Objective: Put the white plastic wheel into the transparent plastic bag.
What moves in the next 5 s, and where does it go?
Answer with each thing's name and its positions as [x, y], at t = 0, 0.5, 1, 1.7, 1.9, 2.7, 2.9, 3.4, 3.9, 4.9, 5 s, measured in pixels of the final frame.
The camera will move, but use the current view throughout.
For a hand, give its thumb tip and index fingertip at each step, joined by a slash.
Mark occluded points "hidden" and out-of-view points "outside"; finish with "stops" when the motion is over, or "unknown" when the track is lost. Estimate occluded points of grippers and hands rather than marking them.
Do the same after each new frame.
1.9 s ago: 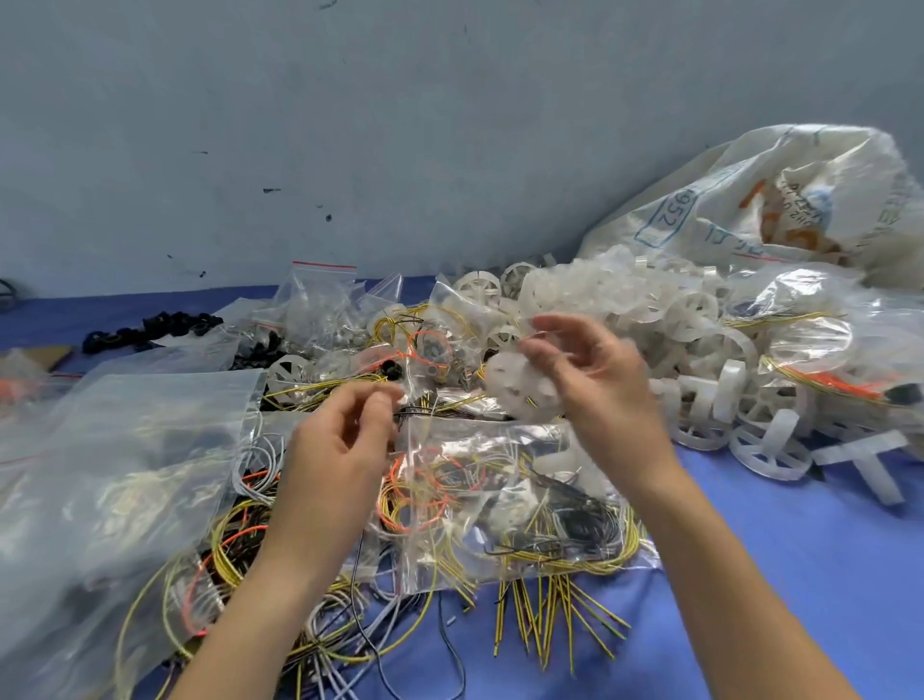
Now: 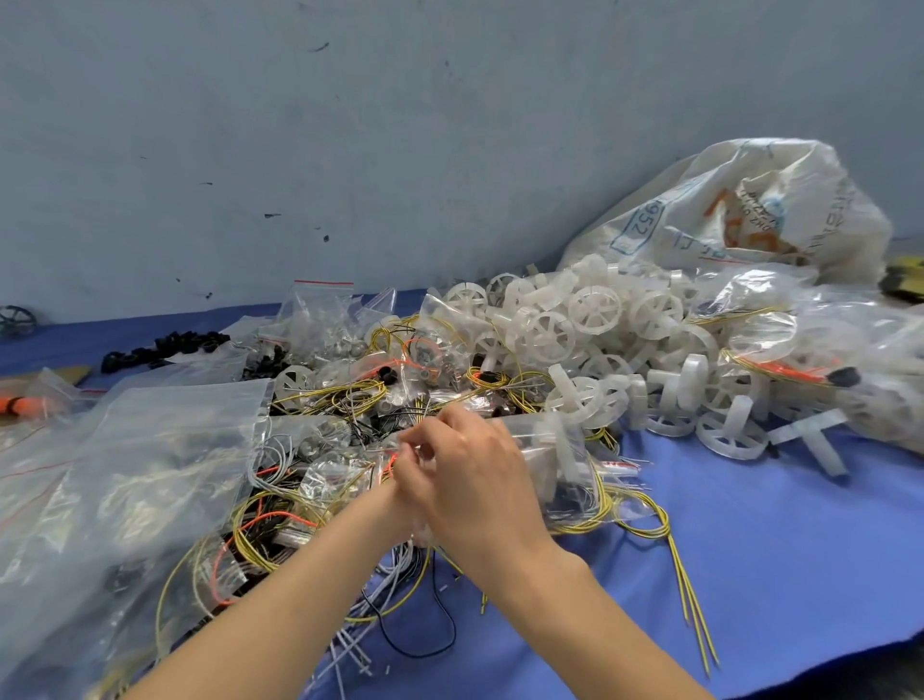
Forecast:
filled transparent zip bag: [541, 476] [546, 494] [538, 491] [537, 493] [533, 489] [529, 495] [529, 495] [529, 495] [529, 495] [554, 502] [554, 500]
small zip bag of metal parts: hidden hidden [339, 337] [325, 317] [326, 321] [404, 427] [392, 474] [370, 477] [335, 476] [392, 512] [400, 497]
right hand: [403, 454]/[403, 449] [422, 425]/[417, 431] [429, 434]/[425, 443] [424, 442]/[421, 449] [418, 429]/[414, 421] [413, 437]/[404, 427] [418, 457]/[409, 454] [376, 452]/[371, 418] [352, 446]/[346, 431] [425, 454]/[446, 470] [419, 461]/[439, 472]

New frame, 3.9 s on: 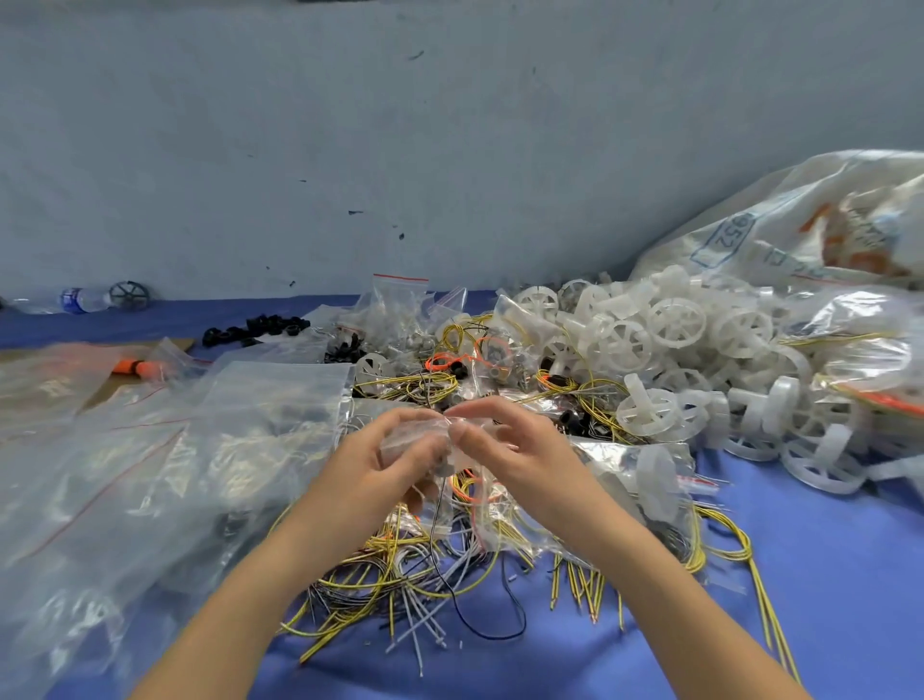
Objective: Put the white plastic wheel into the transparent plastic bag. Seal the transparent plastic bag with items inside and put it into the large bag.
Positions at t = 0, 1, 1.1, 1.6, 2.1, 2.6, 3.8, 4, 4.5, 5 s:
filled transparent zip bag: [606, 498] [635, 508] [633, 506] [634, 508] [610, 518] [574, 517] [527, 386] [506, 420] stops
white plastic wheel: [654, 482] [654, 482] [654, 482] [654, 482] [654, 482] [654, 482] [548, 436] [534, 487] [533, 492] [533, 484]
small zip bag of metal parts: [430, 455] [469, 498] [478, 485] hidden hidden hidden hidden hidden hidden hidden
left hand: [444, 441]/[451, 420] [487, 477]/[474, 483] [514, 462]/[508, 482] [528, 497]/[555, 492] [542, 500]/[558, 479] [514, 532]/[514, 545] [442, 285]/[451, 273] [446, 309]/[447, 285] [437, 317]/[435, 295] [471, 317]/[480, 288]
right hand: [450, 428]/[441, 415] [508, 446]/[527, 463] [503, 452]/[522, 465] [505, 466]/[517, 472] [527, 429]/[519, 440] [476, 424]/[499, 457] [602, 258]/[600, 246] [569, 299]/[544, 320] [541, 313]/[538, 307] [487, 319]/[485, 327]

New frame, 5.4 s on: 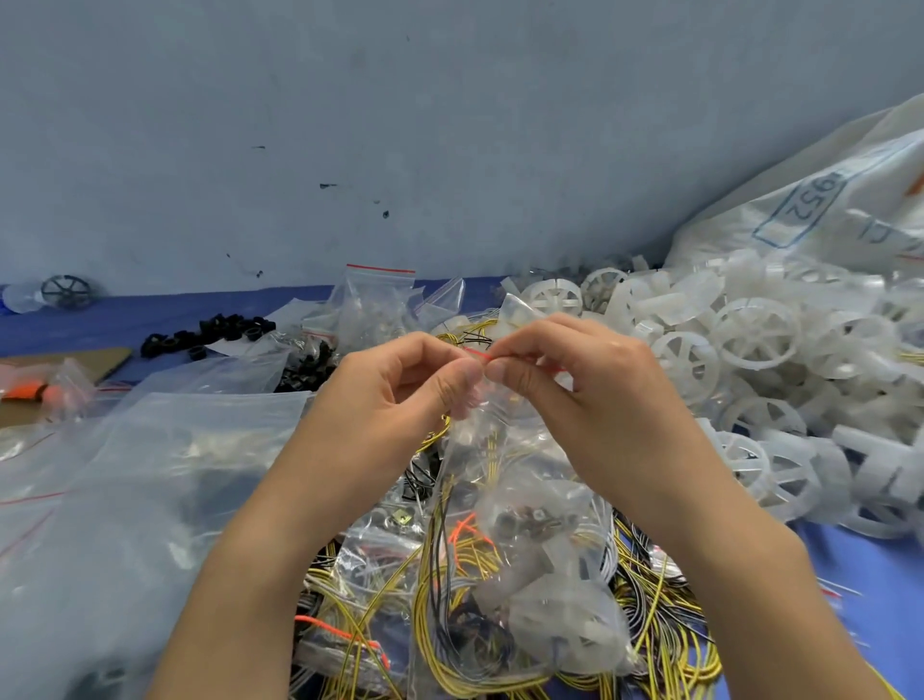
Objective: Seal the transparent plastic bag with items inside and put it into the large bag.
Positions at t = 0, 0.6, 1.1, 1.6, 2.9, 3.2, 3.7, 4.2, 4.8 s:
filled transparent zip bag: [520, 534] [518, 536] [511, 533] [505, 536] [502, 537] [499, 538] [486, 533] [506, 513] [648, 448]
white plastic wheel: [567, 625] [566, 625] [562, 623] [558, 618] [556, 645] [557, 639] [548, 634] [576, 607] [661, 533]
left hand: [475, 367]/[484, 372] [479, 366]/[488, 365] [473, 380]/[483, 377] [489, 385]/[496, 385] [501, 338]/[514, 365] [496, 334]/[494, 382] [479, 336]/[467, 394] [474, 364]/[463, 413] [458, 359]/[442, 390]
right hand: [492, 362]/[487, 363] [492, 369]/[481, 354] [501, 374]/[486, 363] [500, 376]/[489, 369] [492, 333]/[470, 316] [492, 332]/[479, 340] [496, 314]/[486, 331] [561, 286]/[548, 306] [721, 210]/[704, 236]

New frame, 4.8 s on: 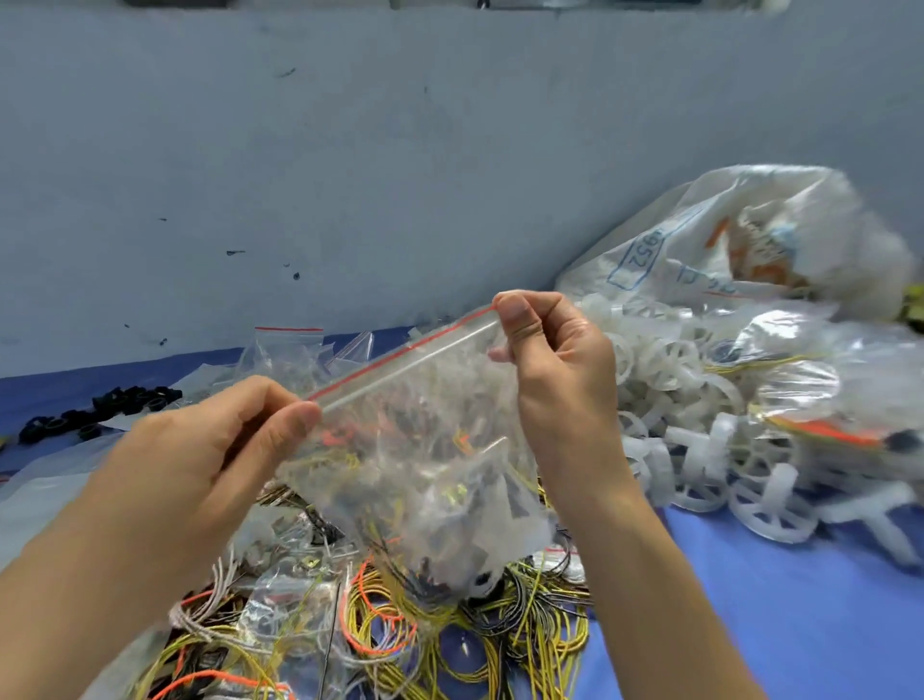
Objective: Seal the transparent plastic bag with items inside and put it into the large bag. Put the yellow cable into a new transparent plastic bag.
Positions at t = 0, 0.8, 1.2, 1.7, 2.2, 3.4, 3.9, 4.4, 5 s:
filled transparent zip bag: [433, 462] outside outside [828, 347] [843, 338] stops
white plastic wheel: [484, 527] outside outside [884, 369] hidden hidden hidden hidden hidden
new transparent zip bag: hidden hidden hidden hidden hidden outside outside outside [279, 611]
left hand: [310, 417]/[308, 441] [893, 291]/[890, 331] outside [750, 304]/[728, 313] [714, 264]/[703, 280] outside outside outside [231, 664]/[262, 681]
right hand: [502, 291]/[494, 309] outside outside [857, 287]/[877, 290] [734, 227]/[724, 232] outside outside outside [362, 415]/[363, 433]

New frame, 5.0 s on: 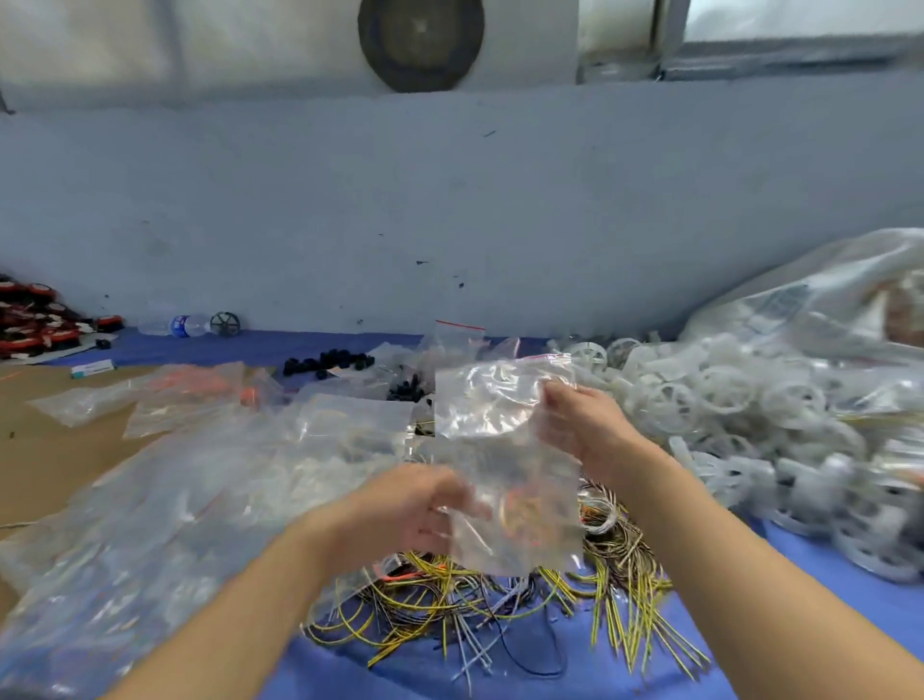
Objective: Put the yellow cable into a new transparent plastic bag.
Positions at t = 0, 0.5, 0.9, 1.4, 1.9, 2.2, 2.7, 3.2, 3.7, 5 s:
new transparent zip bag: [508, 465] [689, 535] [676, 528] [673, 526] [676, 513] [675, 519] [682, 522] [681, 521] [680, 521] [686, 505]
left hand: [467, 494]/[479, 510] [566, 458]/[569, 481] [594, 493]/[595, 514] [588, 489]/[587, 510] [573, 482]/[575, 494] [563, 478]/[577, 494] [563, 480]/[573, 487] [566, 481]/[572, 486] [568, 486]/[569, 478] [557, 490]/[585, 495]
right hand: [538, 385]/[539, 396] [622, 450]/[655, 473] [610, 448]/[622, 468] [586, 457]/[590, 478] [576, 462]/[579, 472] [572, 474]/[569, 477] [573, 479]/[571, 473] [572, 480]/[569, 474] [560, 473]/[565, 472] [607, 469]/[596, 465]

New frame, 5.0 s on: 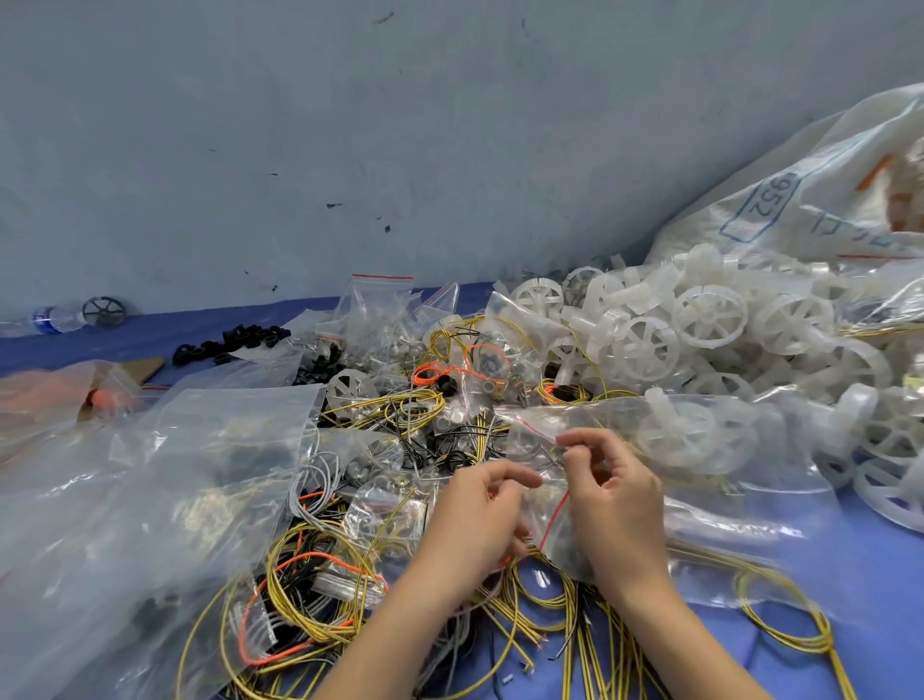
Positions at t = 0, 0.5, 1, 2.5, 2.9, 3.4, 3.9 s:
coiled yellow cable: [404, 410] [438, 403] [418, 383] [496, 475] [498, 474] [501, 480] [496, 484]
left hand: [509, 481]/[545, 485] [443, 413]/[423, 399] [410, 378]/[409, 389] [472, 462]/[491, 449] [483, 459]/[487, 430] [474, 445]/[483, 444] [460, 444]/[471, 448]
right hand: [572, 445]/[557, 445] [572, 446]/[559, 437] [571, 445]/[557, 442] [522, 466]/[508, 482] [521, 466]/[516, 495] [522, 469]/[531, 505] [533, 459]/[524, 500]

